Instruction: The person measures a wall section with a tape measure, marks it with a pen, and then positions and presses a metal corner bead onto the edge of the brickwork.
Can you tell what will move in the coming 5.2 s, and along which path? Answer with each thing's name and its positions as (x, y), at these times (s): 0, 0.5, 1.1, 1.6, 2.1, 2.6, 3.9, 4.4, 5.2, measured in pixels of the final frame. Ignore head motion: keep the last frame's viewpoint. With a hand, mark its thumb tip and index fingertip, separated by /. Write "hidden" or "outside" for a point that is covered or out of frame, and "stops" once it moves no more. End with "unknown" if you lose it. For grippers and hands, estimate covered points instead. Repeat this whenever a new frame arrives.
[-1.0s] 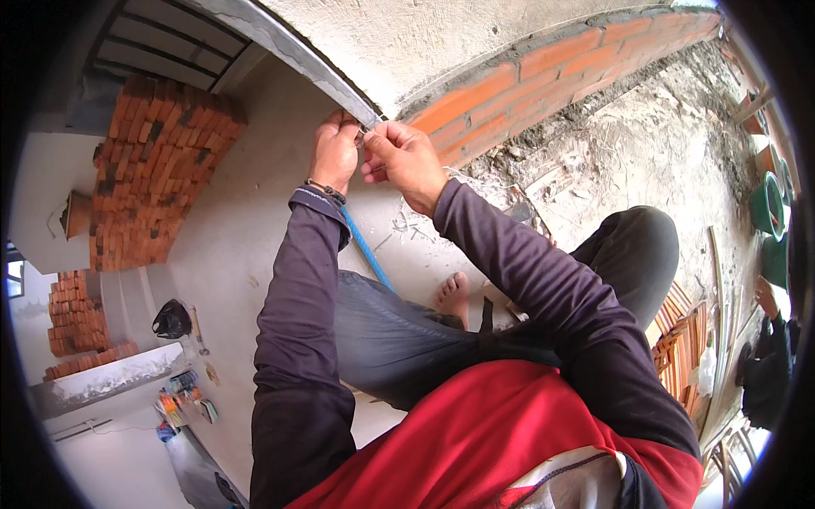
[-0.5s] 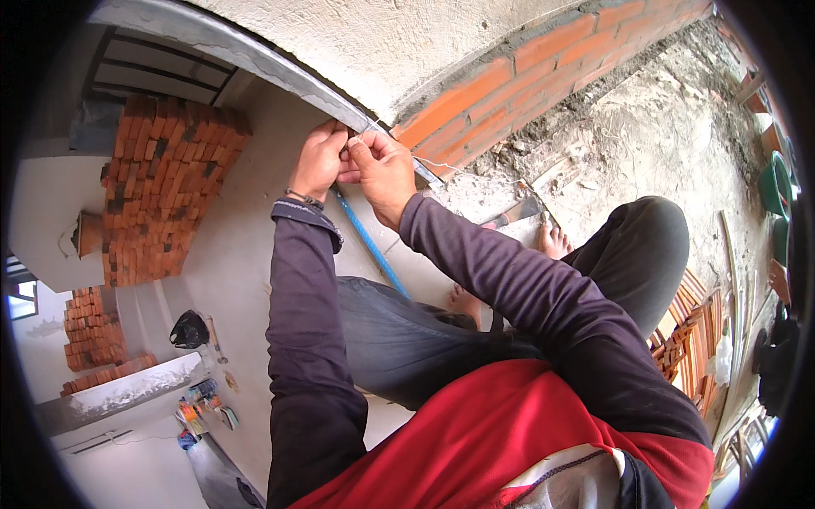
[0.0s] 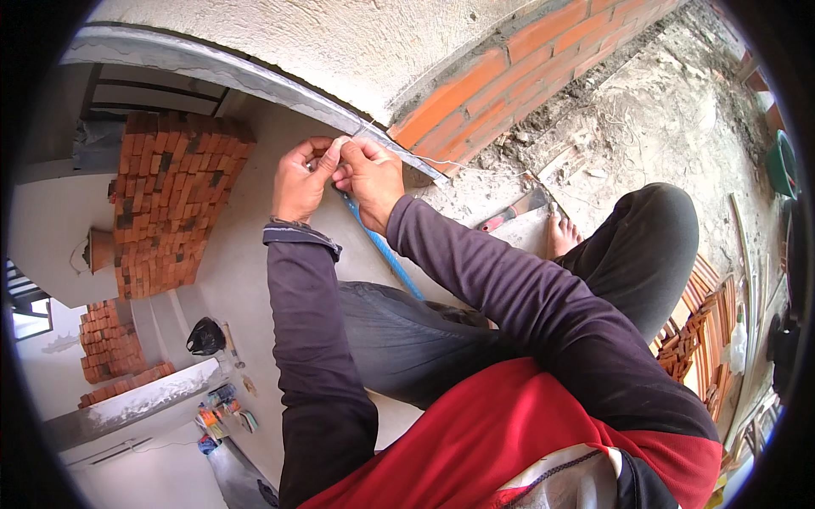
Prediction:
thin white string line: (349, 139) (347, 139) (356, 134) (362, 131) (368, 130) (363, 122) (373, 123) (387, 130) (421, 94)
left hand: (337, 144)/(338, 144) (332, 130)/(339, 133) (344, 132)/(342, 124) (339, 113)/(349, 110) (339, 110)/(353, 109) (355, 124)/(338, 115) (363, 124)/(319, 112) (387, 138)/(374, 130) (401, 84)/(406, 83)
right hand: (342, 140)/(335, 151) (343, 142)/(340, 151) (361, 136)/(370, 122) (361, 136)/(370, 122) (394, 138)/(394, 120) (530, 144)/(530, 128) (532, 184)/(526, 154) (528, 184)/(522, 154) (527, 178)/(521, 149)

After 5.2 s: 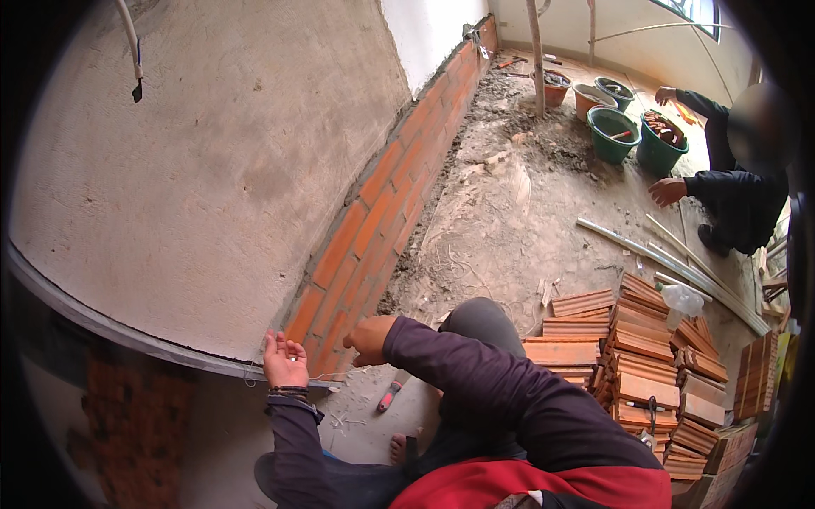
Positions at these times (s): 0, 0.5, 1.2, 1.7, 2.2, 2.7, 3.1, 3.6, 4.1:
thin white string line: (280, 335) (279, 322) (304, 254) (337, 214) (343, 207) (388, 146) (423, 89) (448, 53) (461, 35)
left hand: (264, 333)/(270, 329) (276, 328)/(267, 322) (304, 259)/(294, 256) (336, 218)/(327, 213) (345, 210)/(338, 211) (388, 148)/(384, 153) (424, 89)/(421, 93) (450, 52)/(445, 55) (462, 34)/(455, 36)
right hand: (360, 364)/(351, 346) (355, 367)/(344, 349) (343, 413)/(336, 399) (324, 364)/(327, 365) (485, 338)/(486, 337) (555, 362)/(553, 365) (528, 119)/(539, 129) (521, 112)/(530, 130) (528, 108)/(534, 127)

